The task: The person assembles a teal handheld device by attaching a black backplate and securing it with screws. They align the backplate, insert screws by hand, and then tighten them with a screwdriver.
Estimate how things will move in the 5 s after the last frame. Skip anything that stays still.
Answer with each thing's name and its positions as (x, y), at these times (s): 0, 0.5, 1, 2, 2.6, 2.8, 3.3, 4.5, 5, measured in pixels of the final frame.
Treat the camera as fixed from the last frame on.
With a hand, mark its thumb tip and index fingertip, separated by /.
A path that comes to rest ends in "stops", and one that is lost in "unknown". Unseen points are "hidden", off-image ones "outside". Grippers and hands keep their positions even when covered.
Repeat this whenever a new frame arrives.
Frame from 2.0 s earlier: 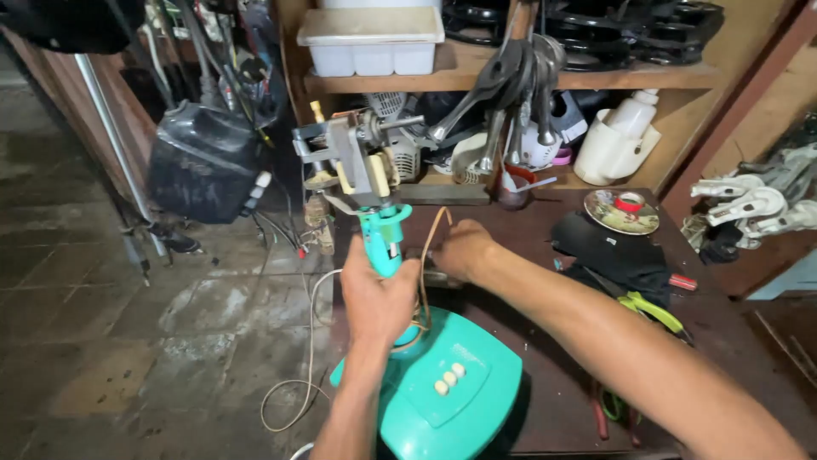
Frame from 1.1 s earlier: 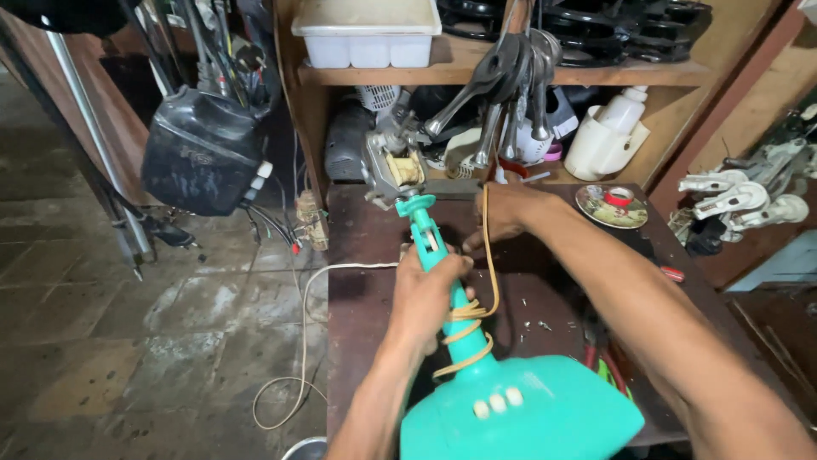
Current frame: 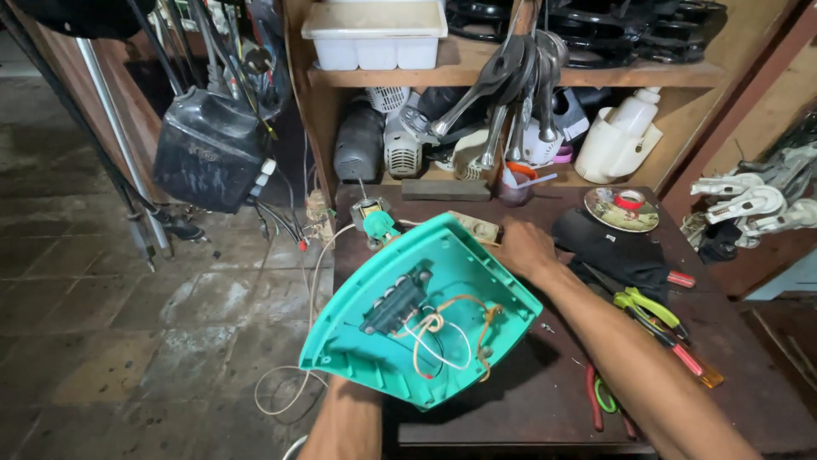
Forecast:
teal desk fan body: (419, 304) (429, 321) (460, 339) (451, 323) (454, 315) (456, 315) (505, 307) (448, 320) (454, 322)
black backplate: (606, 244) (606, 244) (606, 244) (606, 244) (606, 244) (606, 244) (606, 244) (594, 208) (607, 244)
left hand: (433, 261)/(434, 251) (422, 254)/(426, 257) (433, 267)/(436, 260) (430, 261)/(439, 279) (441, 250)/(441, 263) (447, 248)/(445, 260) (453, 342)/(456, 287) (415, 338)/(416, 326) (413, 386)/(374, 319)
right hand: (478, 248)/(501, 232) (545, 267)/(525, 269) (574, 303)/(547, 305) (587, 335)/(564, 332) (564, 325)/(558, 316) (573, 319)/(568, 316) (610, 311)/(607, 302) (633, 199)/(635, 195) (669, 297)/(678, 283)

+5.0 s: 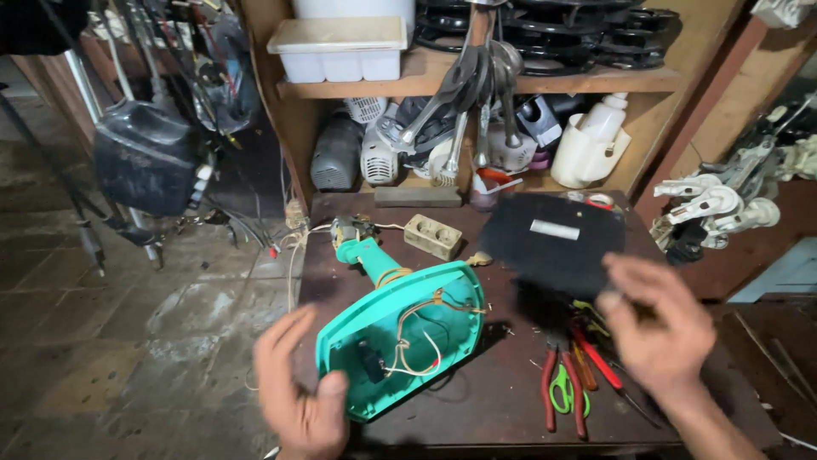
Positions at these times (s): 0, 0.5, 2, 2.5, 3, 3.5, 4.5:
teal desk fan body: (396, 322) (396, 322) (393, 314) (394, 305) (397, 304) (398, 302) (405, 294)
black backplate: (553, 243) (564, 314) (474, 368) (413, 351) (410, 346) (409, 343) (432, 348)
left hand: (334, 378)/(308, 316) (463, 384)/(462, 353) (285, 387)/(349, 333) (358, 364)/(345, 328) (357, 360)/(348, 337) (357, 360)/(349, 339) (432, 311)/(395, 284)
right hand: (603, 292)/(612, 278) outside/(611, 395) (527, 336)/(525, 342) (480, 333)/(486, 330) (475, 330)/(484, 330) (470, 306)/(480, 264) (482, 275)/(473, 258)

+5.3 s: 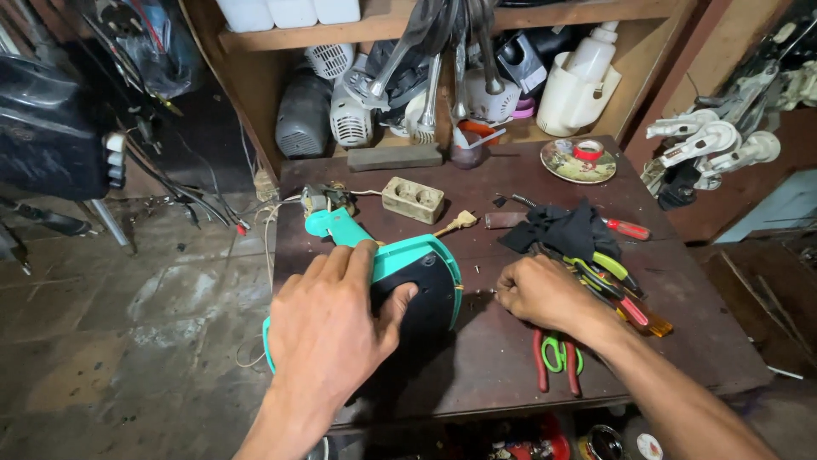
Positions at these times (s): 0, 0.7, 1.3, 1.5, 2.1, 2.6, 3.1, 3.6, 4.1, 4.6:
small silver screw: (493, 293) (427, 260) (424, 258) (424, 258) (424, 257) (425, 258) stops
right hand: (502, 294)/(505, 302) (433, 272)/(430, 269) (426, 270)/(431, 267) (421, 270)/(433, 265) (417, 267)/(434, 261) (422, 270)/(432, 267) (425, 270)/(429, 264) (481, 258)/(485, 261) (512, 296)/(506, 303) (461, 316)/(460, 308)

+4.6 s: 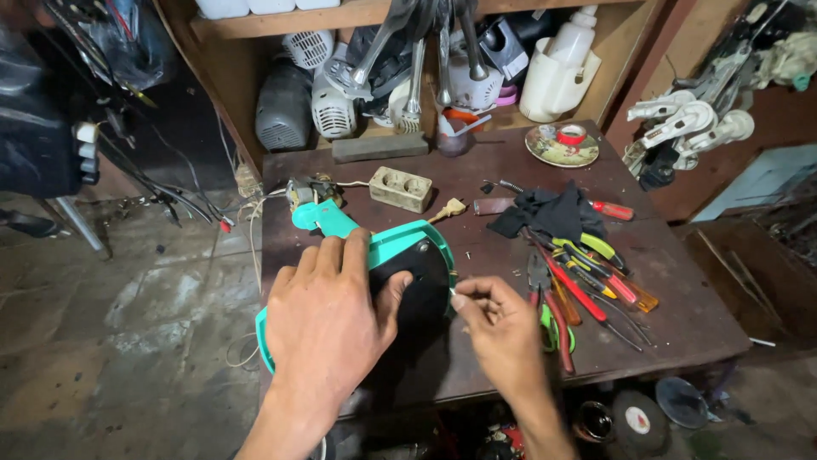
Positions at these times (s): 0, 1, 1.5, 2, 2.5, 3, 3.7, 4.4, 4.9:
teal desk fan body: (375, 253) (373, 254) (374, 252) (373, 253) (373, 251) (346, 278) (361, 243) (364, 236) (380, 243)
black backplate: (406, 314) (405, 313) (405, 314) (405, 312) (404, 310) (364, 322) (392, 282) (396, 276) (407, 282)
small silver screw: (452, 293) (432, 275) (434, 274) (423, 271) (414, 269) stops
small silver screw: hidden hidden hidden hidden hidden hidden (370, 379) (350, 372) (369, 371)
left hand: (406, 272)/(358, 238) (405, 270)/(359, 238) (404, 271)/(361, 237) (404, 271)/(359, 236) (405, 271)/(356, 233) (372, 346)/(232, 305) (347, 350)/(353, 343) (352, 344)/(356, 327) (368, 350)/(365, 356)
right hand: (457, 301)/(456, 293) (447, 290)/(448, 288) (443, 288)/(454, 298) (443, 289)/(455, 301) (478, 269)/(466, 284) (473, 299)/(469, 286) (387, 385)/(385, 381) (379, 371)/(377, 365) (389, 373)/(391, 364)

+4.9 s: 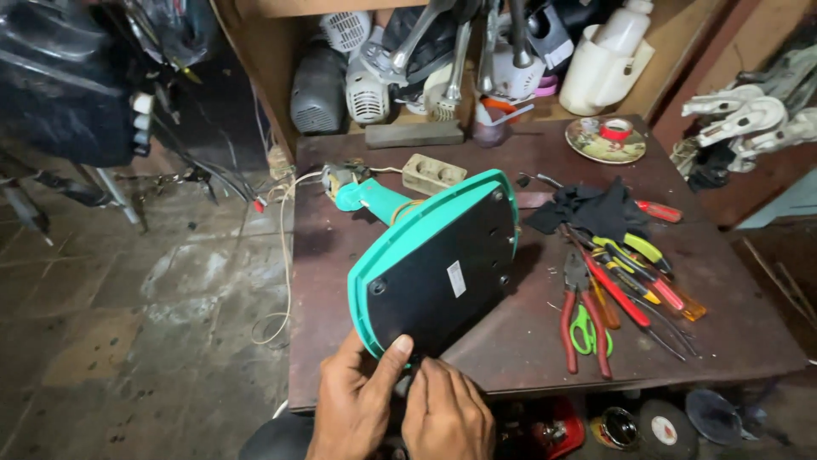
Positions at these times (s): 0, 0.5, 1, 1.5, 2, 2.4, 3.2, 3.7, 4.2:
teal desk fan body: (421, 234) (421, 235) (418, 233) (415, 252) (407, 259) stops
black backplate: (447, 276) (444, 278) (442, 278) (436, 295) (431, 302) (432, 288) stops
small silver screw: (411, 364) (409, 366) (405, 367) (391, 371) (368, 379) stops
small silver screw: hidden hidden hidden hidden hidden (387, 321) (380, 305) (375, 306) hidden
left hand: (405, 342)/(400, 348) (402, 343)/(403, 348) (399, 344)/(400, 346) (391, 352)/(390, 333) (378, 325)/(354, 291) (369, 329)/(357, 291) stops
right hand: (425, 367)/(426, 357) (416, 366)/(429, 378) (419, 361)/(423, 382) (523, 286)/(521, 282) (490, 292)/(500, 286) (379, 336)/(377, 324) (369, 327)/(362, 313) (354, 325)/(360, 319) (349, 325)/(367, 324)

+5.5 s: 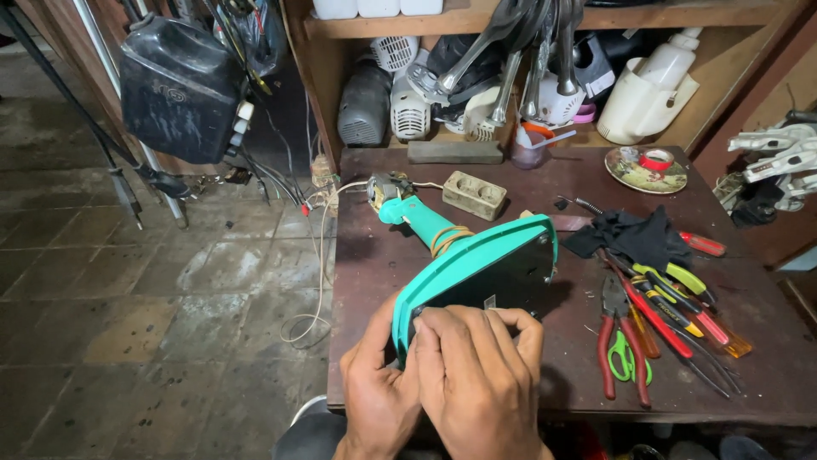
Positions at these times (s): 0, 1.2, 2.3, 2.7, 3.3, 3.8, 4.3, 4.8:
teal desk fan body: (462, 262) (459, 263) (412, 229) (417, 203) (426, 190) (421, 195) (419, 209) (422, 218)
black backplate: (488, 291) (479, 305) (422, 257) (428, 224) (437, 204) (431, 212) (427, 225) (429, 233)
small silver screw: hidden hidden (538, 274) (525, 288) hidden hidden hidden (532, 274)
left hand: (419, 330)/(411, 296) (450, 341)/(441, 332) (380, 296)/(378, 277) (374, 256)/(376, 246) (448, 282)/(427, 260) (458, 282)/(433, 263) (451, 285)/(439, 291) (454, 295)/(412, 269)
right hand: (426, 320)/(424, 322) (573, 292)/(546, 263) (537, 286)/(542, 274) (520, 292)/(517, 274) (491, 248)/(483, 271) (468, 267)/(467, 270) (539, 298)/(528, 274) (538, 283)/(532, 271)

